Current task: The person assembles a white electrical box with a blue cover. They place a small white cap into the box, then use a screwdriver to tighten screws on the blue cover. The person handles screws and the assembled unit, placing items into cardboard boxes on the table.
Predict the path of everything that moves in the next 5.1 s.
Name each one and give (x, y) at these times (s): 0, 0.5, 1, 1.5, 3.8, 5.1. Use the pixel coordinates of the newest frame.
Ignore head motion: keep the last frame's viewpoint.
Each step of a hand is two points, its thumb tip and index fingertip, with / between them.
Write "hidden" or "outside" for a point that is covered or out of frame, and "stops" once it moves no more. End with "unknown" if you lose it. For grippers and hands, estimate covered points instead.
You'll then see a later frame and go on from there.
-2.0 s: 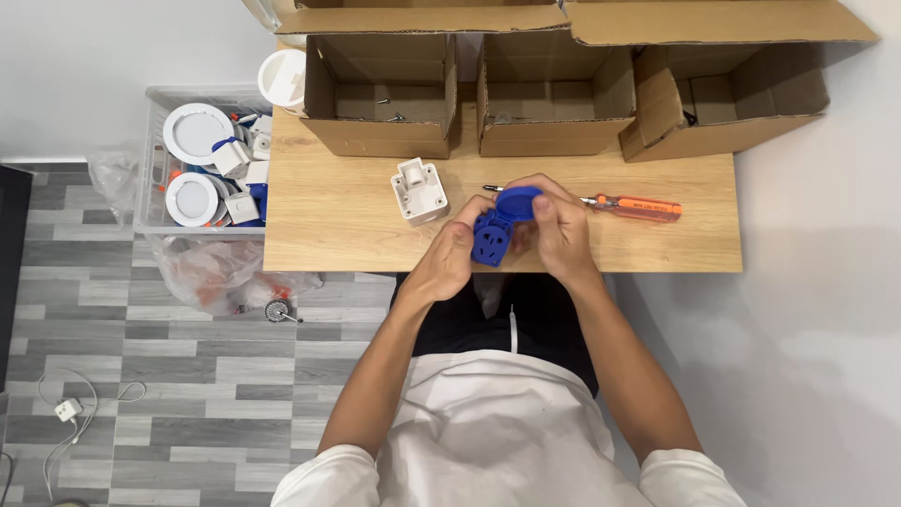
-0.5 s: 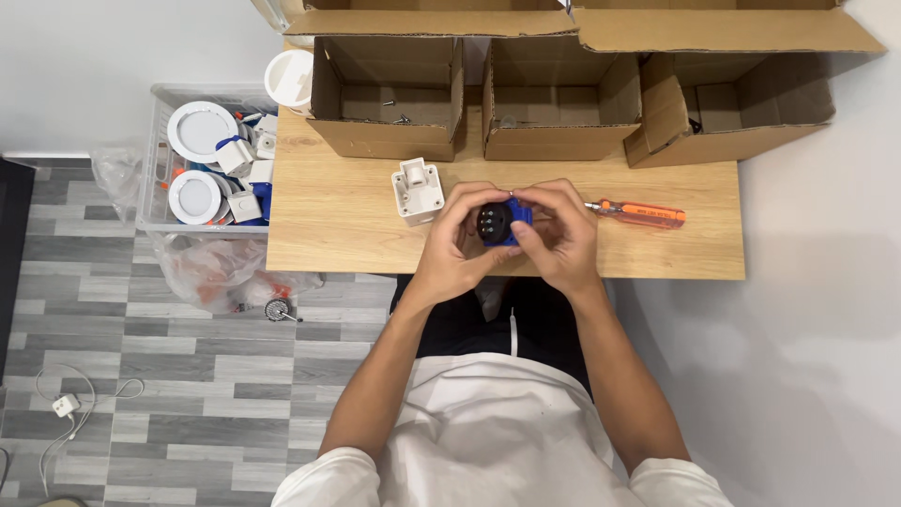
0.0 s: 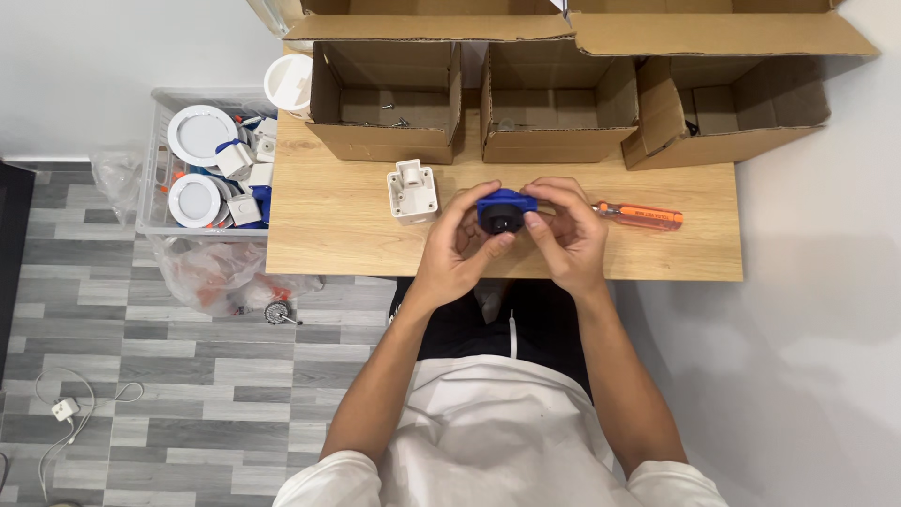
empty white electrical box: (412, 193) (412, 193) (412, 193) (412, 193) (412, 193) (489, 218)
left hand: (514, 237)/(498, 182) (512, 241)/(503, 191) (498, 227)/(491, 181) (516, 250)/(504, 240) unknown
right hand: (531, 213)/(532, 185) (526, 216)/(528, 185) (520, 226)/(528, 198) (512, 226)/(516, 193) (504, 224)/(497, 215) (519, 229)/(503, 178)

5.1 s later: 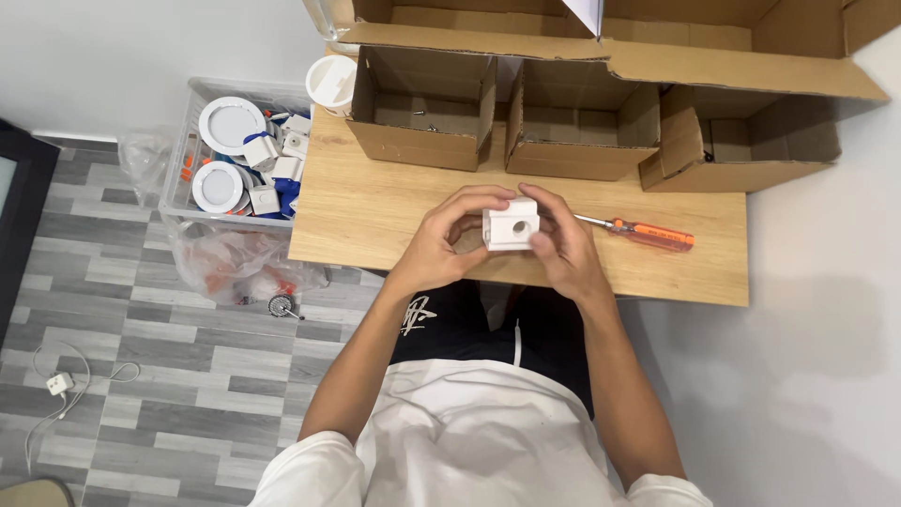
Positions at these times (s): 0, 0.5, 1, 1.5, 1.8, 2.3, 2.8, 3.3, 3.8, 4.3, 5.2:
empty white electrical box: (510, 225) (507, 218) (513, 211) (515, 222) (511, 217) (509, 214) (512, 212) (509, 214) (504, 218) (502, 215) (621, 2)
left hand: (510, 252)/(511, 199) (493, 228)/(492, 181) (501, 236)/(487, 168) (507, 252)/(506, 197) (505, 250)/(496, 178) (511, 247)/(499, 184) (504, 244)/(485, 168) (505, 246)/(492, 194) (496, 230)/(493, 186) (495, 243)/(484, 238) (498, 236)/(503, 218)
right hand: (539, 237)/(526, 188) (514, 251)/(532, 185) (513, 244)/(536, 184) (519, 244)/(531, 186) (506, 251)/(537, 186) (505, 247)/(535, 209) (509, 243)/(537, 182) (510, 245)/(526, 179) (512, 244)/(517, 191) (508, 235)/(508, 224) (629, 18)/(637, 9)

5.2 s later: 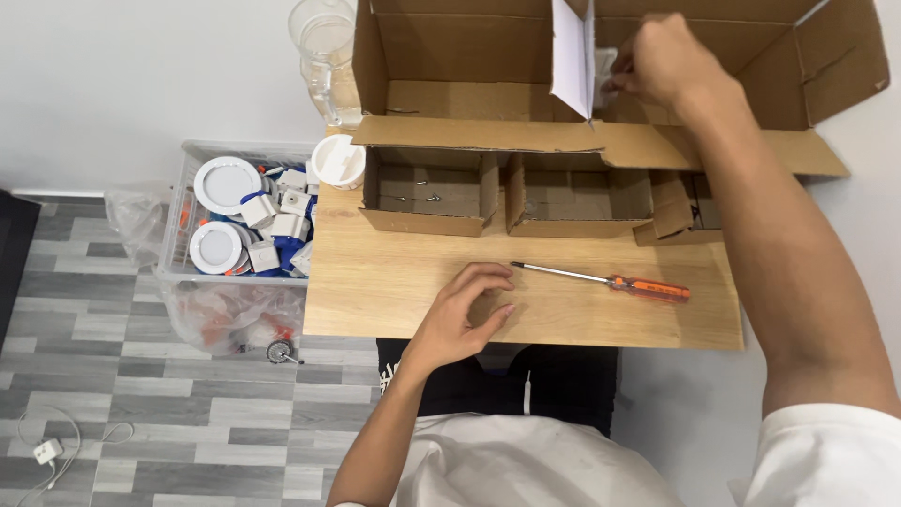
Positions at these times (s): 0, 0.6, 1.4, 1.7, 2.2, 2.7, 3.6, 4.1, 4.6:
white electrical box with blue cover: (294, 204) (294, 204) (294, 204) (294, 204) (279, 187) (261, 167) (501, 294) (518, 298) (519, 299)
small white cap: hidden hidden hidden hidden hidden hidden (492, 288) (508, 295) (511, 293)
left hand: (510, 309)/(513, 291) (506, 308)/(509, 295) (229, 211)/(231, 213) (286, 216)/(263, 196) (304, 220)/(301, 191) (283, 176)/(243, 149) (529, 327)/(492, 262) (506, 307)/(510, 272) (530, 302)/(509, 286)
right hand: (614, 90)/(620, 81) (609, 182)/(608, 184) (507, 317)/(504, 313) (503, 310)/(500, 308) (500, 302)/(498, 302) (507, 303)/(504, 302) (513, 332)/(531, 280) (514, 321)/(526, 279) (515, 320)/(527, 281)

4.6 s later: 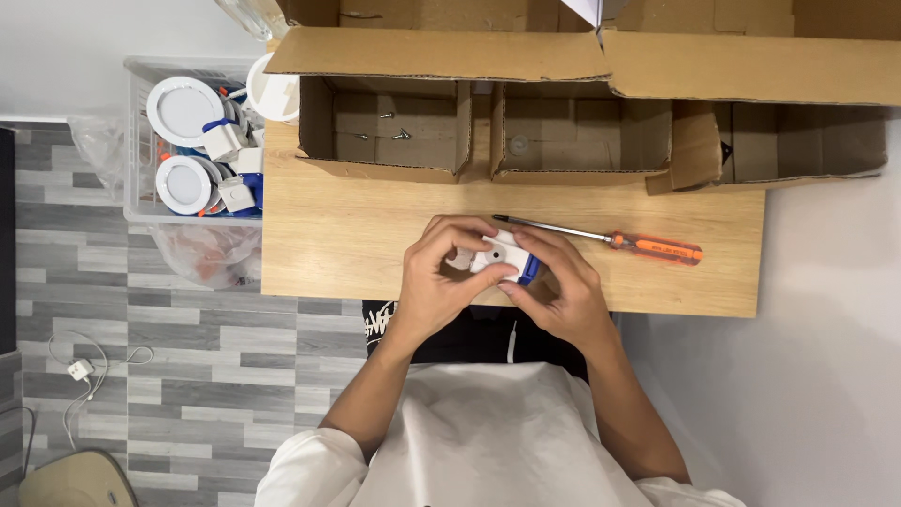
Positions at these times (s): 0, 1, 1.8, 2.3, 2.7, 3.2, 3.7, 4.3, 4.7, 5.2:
white electrical box with blue cover: (505, 259) (504, 260) (505, 261) (507, 264) (507, 263) (505, 261) (510, 269) (494, 239) stops
small white cap: (496, 253) (495, 254) (497, 254) (497, 252) (512, 213) (544, 152) (576, 141) stops
orange-handled screwdriver: (619, 241) (619, 241) (619, 241) (619, 241) (619, 241) (619, 241) (619, 241) (696, 275) (657, 278) (649, 277)
left hand: (516, 267)/(492, 248) (510, 272)/(496, 245) (513, 275)/(487, 246) (504, 260)/(505, 239) (520, 227)/(524, 207) (565, 168)/(556, 145) (544, 311)/(547, 259) (521, 265)/(525, 232) stops
right hand: (500, 282)/(516, 237) (501, 282)/(517, 237) (500, 282)/(518, 238) (500, 283)/(517, 239) (500, 284)/(517, 239) (501, 287)/(520, 237) (643, 262)/(669, 230) (740, 289)/(750, 280) (701, 286)/(714, 281) (694, 283)/(692, 270)

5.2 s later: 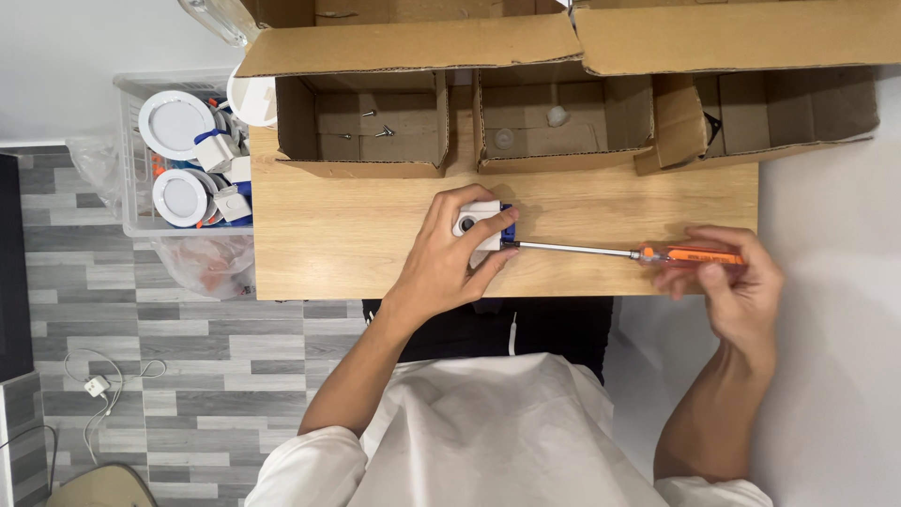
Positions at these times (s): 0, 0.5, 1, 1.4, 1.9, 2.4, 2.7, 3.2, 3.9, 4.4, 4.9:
right hand: (692, 258)/(690, 244) (671, 269)/(684, 250) (687, 242)/(671, 254) (673, 270)/(691, 254) (673, 259)/(676, 245) (695, 246)/(669, 254) (683, 261)/(691, 246) (694, 254)/(668, 255) (688, 243)/(671, 248) (689, 273)/(694, 241) (694, 258)/(695, 243)

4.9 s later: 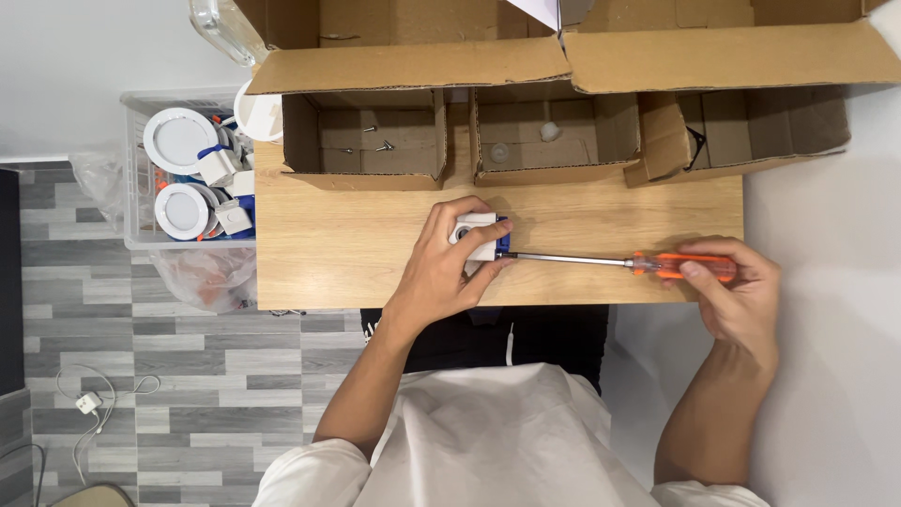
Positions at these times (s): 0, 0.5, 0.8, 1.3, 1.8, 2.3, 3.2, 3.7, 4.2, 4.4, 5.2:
orange-handled screwdriver: (639, 263) (635, 267) (639, 266) (638, 271) (640, 268) (644, 272) (623, 282) (628, 280) (665, 263) stops
small metal screw: hidden (503, 255) (503, 255) (501, 256) (501, 256) (500, 254) (485, 278) (435, 208) (381, 132) (383, 132) (391, 130)
left hand: (511, 258)/(509, 224) (512, 257)/(509, 224) (513, 258)/(508, 224) (513, 258)/(508, 224) (512, 258)/(507, 224) (513, 258)/(508, 224) (487, 279)/(492, 273) (478, 286)/(466, 262) (389, 132)/(380, 128) (406, 150)/(390, 123) (520, 275)/(505, 224)
right hand: (684, 265)/(685, 251) (686, 252)/(665, 271) (675, 274)/(681, 260) (696, 254)/(665, 273) (673, 289)/(689, 260) (676, 290)/(686, 274) (654, 296)/(661, 277) (669, 293)/(671, 275) (701, 283)/(704, 268) (700, 281)/(704, 266) (708, 279)/(715, 269)

